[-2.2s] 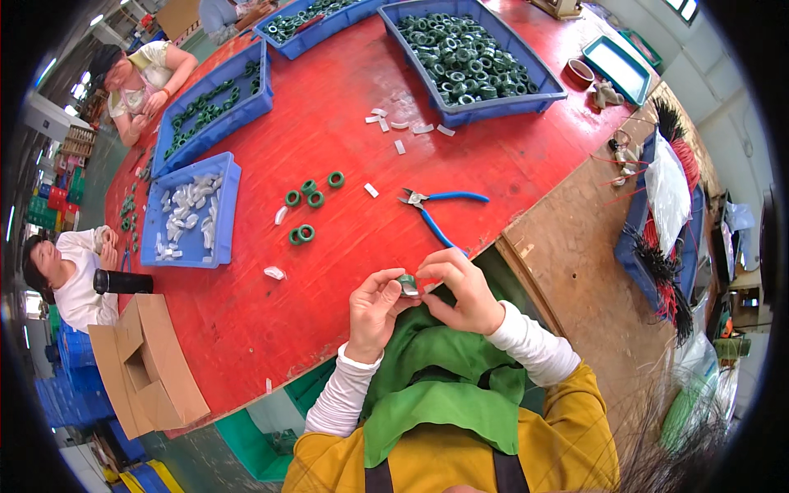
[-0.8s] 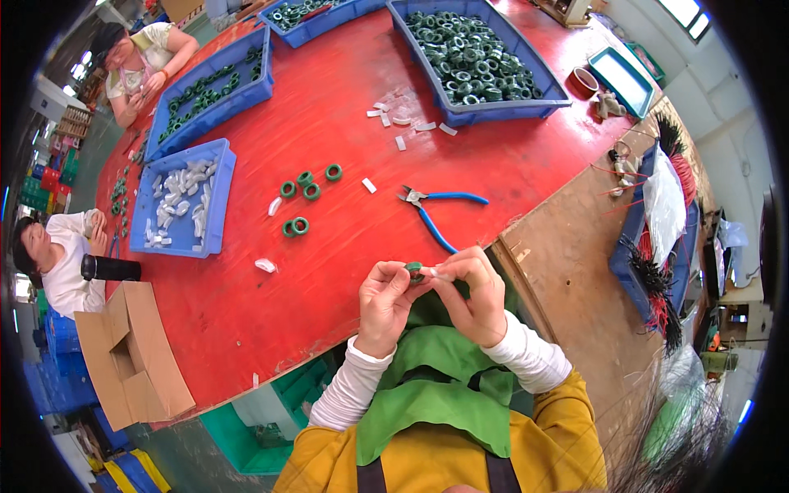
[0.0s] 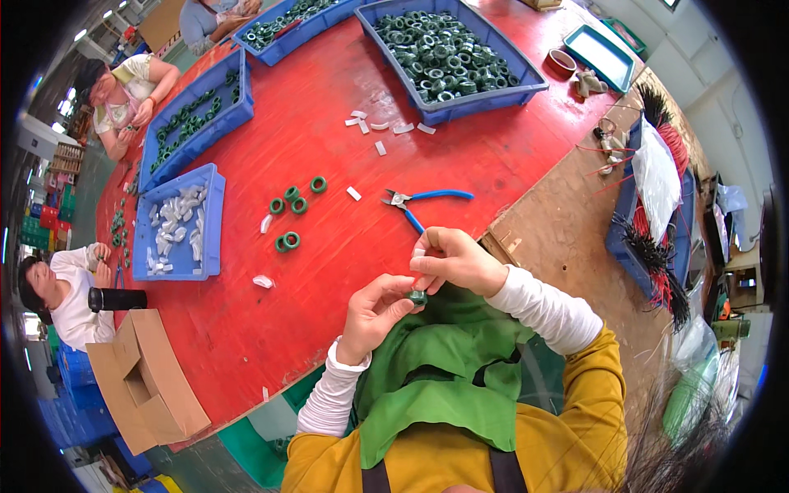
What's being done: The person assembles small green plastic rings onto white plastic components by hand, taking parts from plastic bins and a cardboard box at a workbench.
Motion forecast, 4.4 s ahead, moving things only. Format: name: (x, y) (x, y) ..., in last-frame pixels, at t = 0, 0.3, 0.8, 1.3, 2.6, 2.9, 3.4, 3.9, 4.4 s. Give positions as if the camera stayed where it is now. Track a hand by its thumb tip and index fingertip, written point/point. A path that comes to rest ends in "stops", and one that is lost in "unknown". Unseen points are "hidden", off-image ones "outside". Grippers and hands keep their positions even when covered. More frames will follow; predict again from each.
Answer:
green plastic ring: (417, 297) (413, 298) (415, 303) (411, 296) (403, 280) (406, 281) (406, 291) (408, 300) (400, 290)
small white plastic strip: (410, 263) (408, 260) (408, 268) (409, 291) (410, 303) (419, 308) (419, 252) (405, 270) (400, 287)
left hand: (409, 298)/(413, 281) (407, 301)/(409, 269) (410, 309)/(420, 296) (405, 299)/(411, 287) (392, 278)/(398, 271) (393, 278)/(399, 272) (399, 291)/(405, 285) (401, 296)/(409, 287) (391, 288)/(400, 279)
right hand: (415, 262)/(420, 261) (410, 265)/(413, 259) (411, 279)/(412, 269) (413, 280)/(410, 279) (420, 306)/(420, 299) (419, 314)/(426, 309) (416, 258)/(426, 252) (405, 274)/(414, 267) (414, 285)/(404, 282)

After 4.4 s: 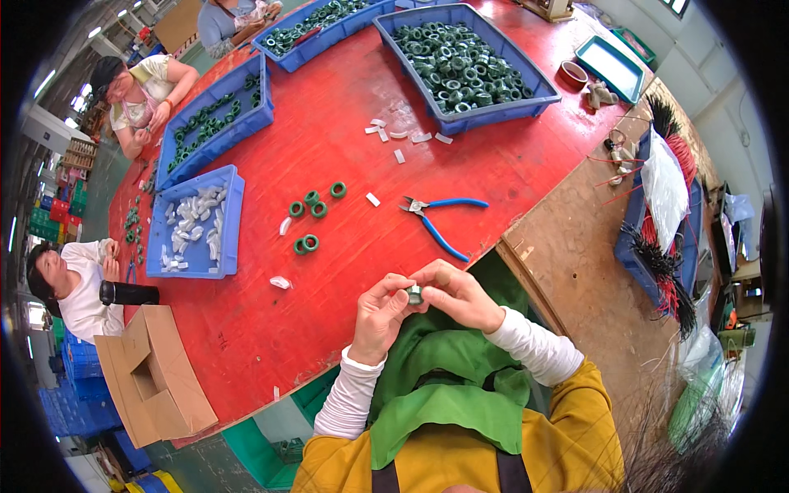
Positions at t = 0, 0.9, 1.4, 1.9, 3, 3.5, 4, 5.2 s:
small white plastic strip: (414, 291) (413, 304) (425, 311) (429, 272) hidden (413, 302) (416, 299) (422, 284)
right hand: (428, 289)/(419, 287) (427, 307)/(420, 298) (425, 312)/(432, 306) (427, 278)/(435, 267) (425, 301)/(416, 281) (427, 297)/(425, 270) (433, 317)/(426, 311) (426, 288)/(429, 284)

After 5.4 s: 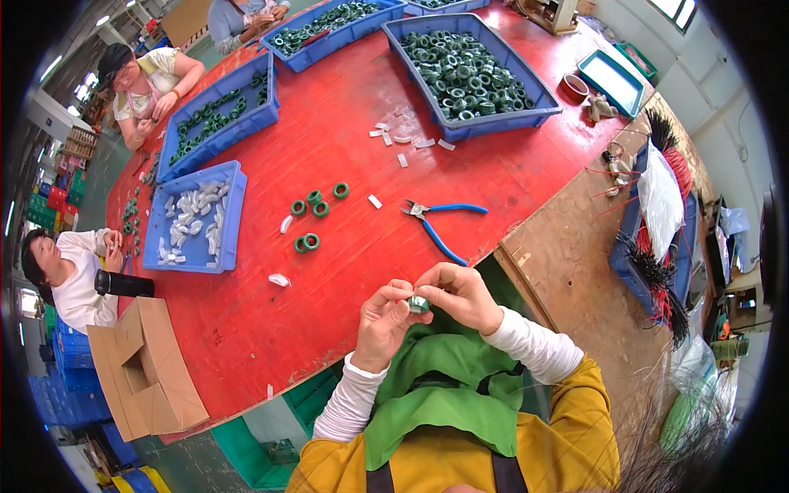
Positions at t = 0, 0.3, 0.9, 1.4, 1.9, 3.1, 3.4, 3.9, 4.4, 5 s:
green plastic ring: (418, 304) (415, 298) (417, 292) (418, 289) (422, 302) (416, 295) (411, 287) (419, 291) (421, 302) (417, 295)
small white plastic strip: (417, 299) (412, 308) (416, 311) (432, 300) (429, 282) (418, 310) (423, 301) (433, 285) (427, 281) (415, 306)
left hand: (405, 304)/(409, 296) (400, 297)/(408, 288) (403, 291)/(409, 282) (406, 290)/(410, 281) (413, 301)/(421, 291) (407, 293)/(413, 284) (396, 285)/(403, 276) (405, 291)/(411, 280) (408, 302)/(415, 291) (403, 296)/(411, 285)
right hand: (424, 294)/(425, 284) (429, 304)/(424, 297) (427, 314)/(424, 309) (433, 304)/(442, 299) (429, 284)/(436, 277) (431, 307)/(426, 295) (432, 312)/(431, 305) (439, 289)/(446, 283) (427, 287)/(435, 279) (428, 303)/(425, 292)

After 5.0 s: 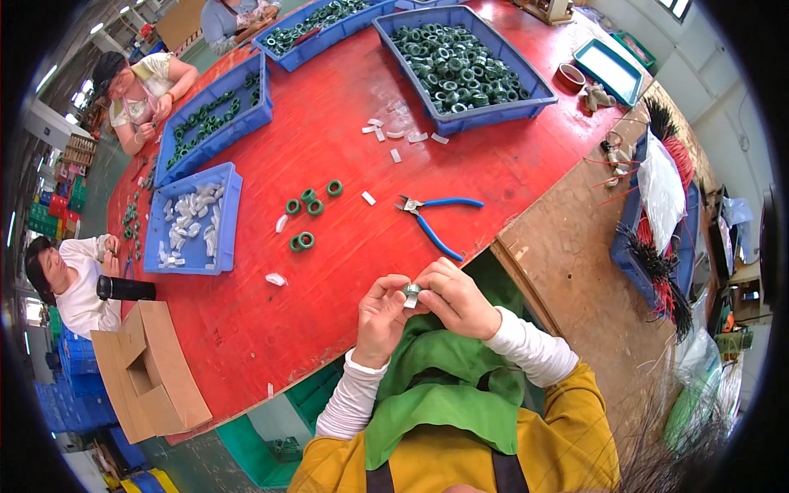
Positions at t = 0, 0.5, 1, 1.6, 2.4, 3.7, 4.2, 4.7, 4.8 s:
green plastic ring: (412, 291) (409, 288) (410, 288) (417, 300) (400, 277) (322, 260) (339, 248) stops
small white plastic strip: (411, 302) (411, 309) (425, 298) (423, 279) (411, 288) (340, 253) (366, 241) (373, 244) (368, 240)
blue-handled cutting pliers: (427, 213) (427, 213) (427, 213) (427, 213) (427, 213) (429, 209) (377, 285) (384, 279) (385, 282)
left hand: (398, 292)/(406, 281) (397, 289)/(401, 279) (400, 291)/(402, 285) (408, 302)/(414, 293) (397, 285)/(406, 272) (319, 264)/(323, 264) (332, 255)/(337, 247) (338, 259)/(344, 256) (334, 258)/(341, 250)
right hand: (424, 299)/(420, 288) (420, 315)/(422, 308) (427, 307)/(439, 298) (423, 286)/(430, 279) (413, 290)/(424, 286) (451, 232)/(452, 192) (405, 299)/(386, 302) (407, 289)/(385, 291) (408, 293)/(387, 297)

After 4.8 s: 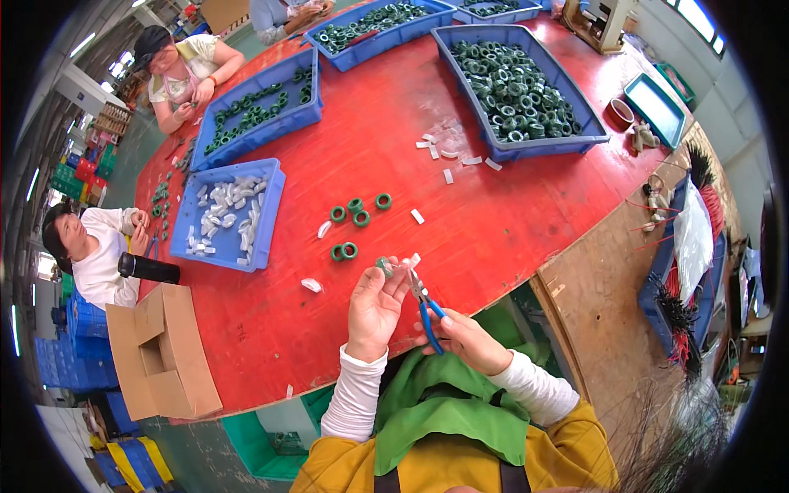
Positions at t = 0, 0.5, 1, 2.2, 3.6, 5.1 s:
green plastic ring: (383, 266) (394, 270) (406, 252) (418, 271) (515, 138) hidden
small white plastic strip: (413, 260) (424, 265) (442, 251) hidden hidden hidden
blue-handled cutting pliers: (425, 304) (428, 302) (435, 270) (490, 233) stops
left hand: (377, 273)/(385, 266) (386, 276)/(396, 269) (398, 250)/(414, 247) (419, 280)/(416, 264) (442, 275)/(443, 277) (462, 189)/(460, 178)
right hand: (445, 317)/(423, 316) (442, 308)/(425, 316) (452, 282)/(430, 287) (431, 274)/(435, 268) (512, 137)/(515, 125) (486, 222)/(489, 203)

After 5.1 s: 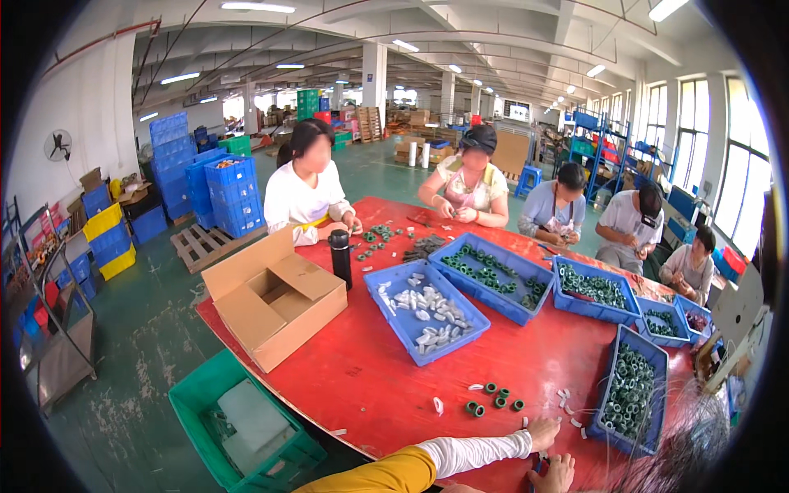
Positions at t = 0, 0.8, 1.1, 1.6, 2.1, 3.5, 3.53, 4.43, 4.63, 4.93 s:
green plastic ring: (478, 410) (478, 410) (478, 410) (478, 410) (478, 410) (478, 410) (478, 410) (478, 410) (475, 405) (493, 455)
left hand: (551, 435)/(555, 428) (545, 427)/(547, 427) (554, 451)/(557, 450) (532, 447)/(537, 461) (529, 464)/(528, 466) (511, 482)/(512, 476) (512, 484)/(513, 478) (474, 421)/(483, 416) (468, 414)/(477, 409) (489, 453)/(492, 454)
right hand: (546, 463)/(562, 452) (548, 472)/(564, 461) (540, 469)/(558, 457) (537, 468)/(545, 463) (532, 474)/(541, 469) (512, 482)/(505, 472) (508, 484)/(498, 476) (505, 481)/(501, 483) (508, 478)/(507, 483) (507, 485)/(510, 486)

